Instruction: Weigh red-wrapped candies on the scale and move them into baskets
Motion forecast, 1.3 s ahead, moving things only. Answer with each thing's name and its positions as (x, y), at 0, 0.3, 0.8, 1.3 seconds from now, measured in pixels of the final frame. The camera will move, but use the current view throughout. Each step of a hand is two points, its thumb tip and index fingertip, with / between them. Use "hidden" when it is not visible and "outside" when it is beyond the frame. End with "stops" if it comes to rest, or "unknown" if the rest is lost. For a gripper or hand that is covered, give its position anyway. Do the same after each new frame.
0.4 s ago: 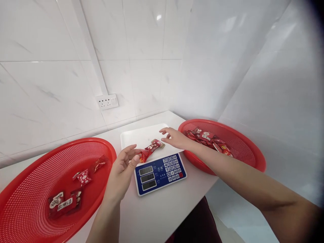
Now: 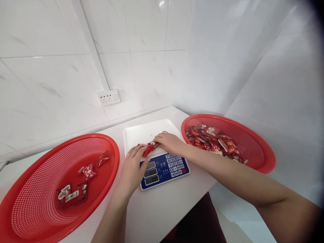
bunch of red and gold wrapped candies: (150, 148) (148, 145) (141, 148) (145, 151)
left hand: (148, 157)/(151, 147) (146, 156)/(148, 146) (130, 145)/(133, 140) (148, 155)/(134, 137)
right hand: (159, 145)/(153, 144) (159, 136)/(154, 139) (147, 141)/(147, 146) (147, 141)/(150, 144)

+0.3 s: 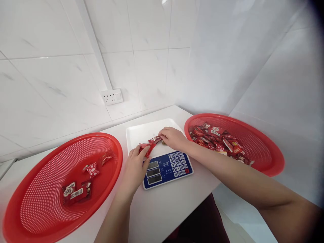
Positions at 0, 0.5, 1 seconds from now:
bunch of red and gold wrapped candies: (151, 144) (145, 147) (149, 150)
left hand: (149, 156)/(151, 146) (133, 144)/(136, 139) (151, 154)/(137, 137)
right hand: (162, 136)/(157, 138) (150, 140)/(150, 146) (150, 141)/(153, 143)

